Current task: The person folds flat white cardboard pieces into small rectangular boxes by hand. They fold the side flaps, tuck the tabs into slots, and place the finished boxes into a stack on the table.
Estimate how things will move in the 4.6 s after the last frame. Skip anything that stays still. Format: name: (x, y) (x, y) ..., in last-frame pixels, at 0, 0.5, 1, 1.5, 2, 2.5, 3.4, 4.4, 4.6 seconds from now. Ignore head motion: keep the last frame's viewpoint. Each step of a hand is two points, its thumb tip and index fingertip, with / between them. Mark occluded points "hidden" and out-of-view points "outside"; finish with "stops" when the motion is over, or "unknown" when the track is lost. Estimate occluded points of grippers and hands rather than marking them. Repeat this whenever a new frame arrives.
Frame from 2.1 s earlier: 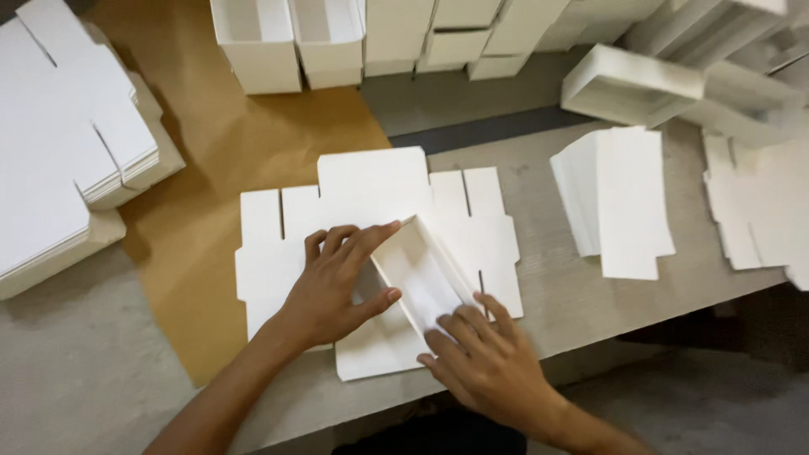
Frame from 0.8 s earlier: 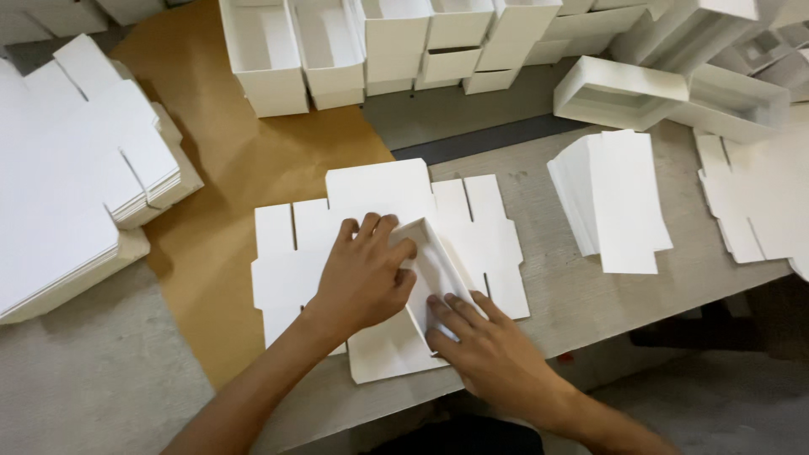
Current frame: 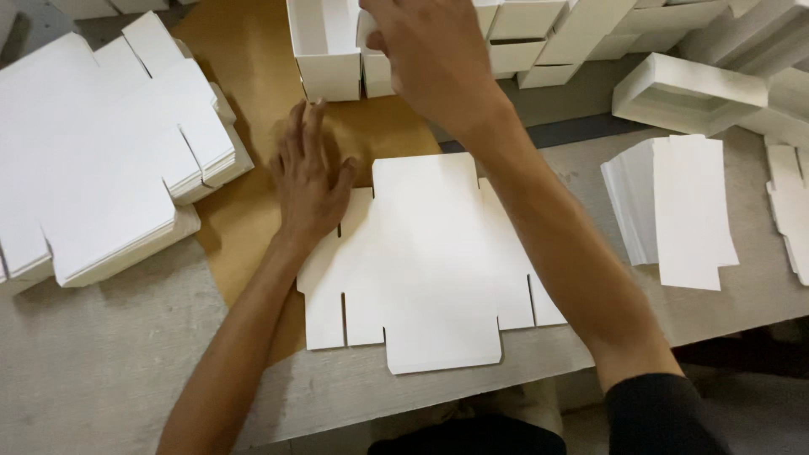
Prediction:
folded white cardboard box: (398, 19) (391, 16) (400, 37) (400, 37) (400, 37) (400, 37) (400, 37) hidden hidden
left hand: (349, 164)/(320, 104) (350, 168)/(333, 105) (355, 169)/(344, 126) (367, 181)/(358, 192) (406, 394)/(427, 298) (398, 320)/(422, 295) (416, 281)/(408, 264) (409, 299)/(413, 289) (389, 332)/(415, 320)
right hand: (389, 31)/(386, 35) (374, 42)/(374, 14) (424, 332)/(413, 244) (462, 378)/(455, 325) (470, 359)/(470, 334) (512, 309)/(484, 286) (415, 296)/(418, 235) (514, 280)/(511, 275) (518, 315)/(501, 307)

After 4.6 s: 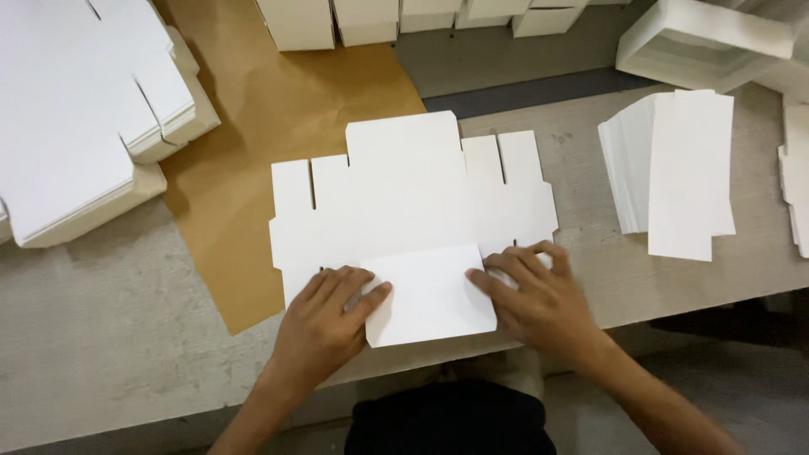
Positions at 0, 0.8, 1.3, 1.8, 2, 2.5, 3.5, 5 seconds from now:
flat white cardboard box blank: (412, 222) (408, 225) (409, 225) (408, 225) (408, 225) (406, 213) (407, 220) (388, 209)
left hand: (356, 298)/(382, 287) (391, 282)/(378, 252) (398, 289)/(397, 263) (401, 288)/(404, 264) (398, 291)/(410, 258) (385, 236)/(388, 201) (391, 256)/(395, 244) (361, 267)/(351, 194)
right hand: (492, 283)/(473, 275) (435, 277)/(434, 211) (456, 291)/(456, 214) (430, 298)/(433, 257) (439, 278)/(436, 258) (426, 223)/(420, 171) (477, 281)/(489, 201) (422, 248)/(417, 178)

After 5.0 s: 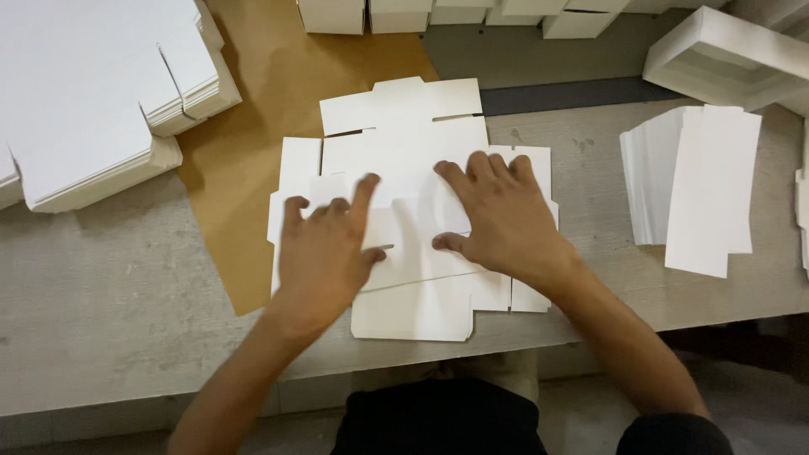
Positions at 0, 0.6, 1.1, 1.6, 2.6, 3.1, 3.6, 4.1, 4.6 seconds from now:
flat white cardboard box blank: (411, 202) (410, 201) (427, 181) (430, 196) (427, 192) (426, 190) (420, 187) (432, 235) (419, 228)
left hand: (376, 259)/(373, 184) (373, 253)/(375, 196) (396, 294)/(409, 273) (417, 290)/(417, 237) (416, 252)/(413, 228) (409, 245)/(408, 211) (364, 280)/(410, 254) (300, 259)/(373, 247) (399, 384)/(392, 237)
right hand: (439, 244)/(440, 173) (453, 279)/(455, 169) (486, 279)/(463, 278) (456, 284)/(455, 230) (448, 254)/(446, 230) (418, 270)/(421, 197) (526, 327)/(507, 200) (516, 285)/(470, 261) (491, 290)/(461, 250)

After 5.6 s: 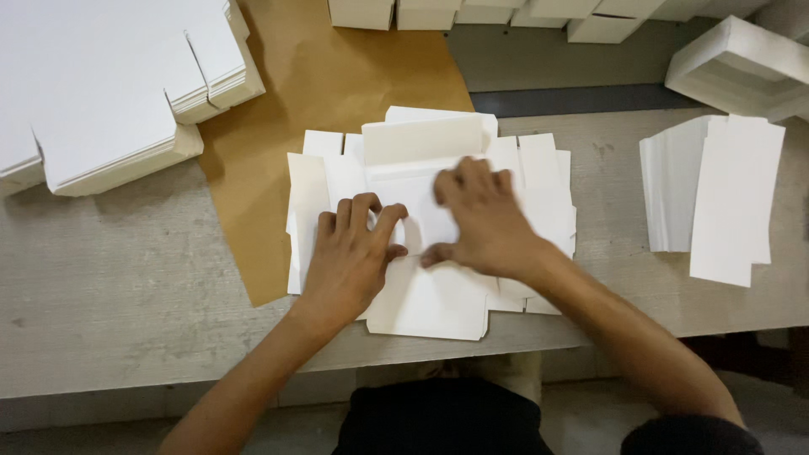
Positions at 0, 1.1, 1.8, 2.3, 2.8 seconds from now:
left hand: (399, 249)/(398, 216) (411, 273)/(378, 271) (407, 266)/(408, 235) (419, 246)/(417, 238) (414, 277)/(419, 242)
right hand: (426, 266)/(442, 207) (482, 268)/(500, 256) (439, 277)/(454, 205) (475, 274)/(454, 232) (480, 278)/(449, 241)

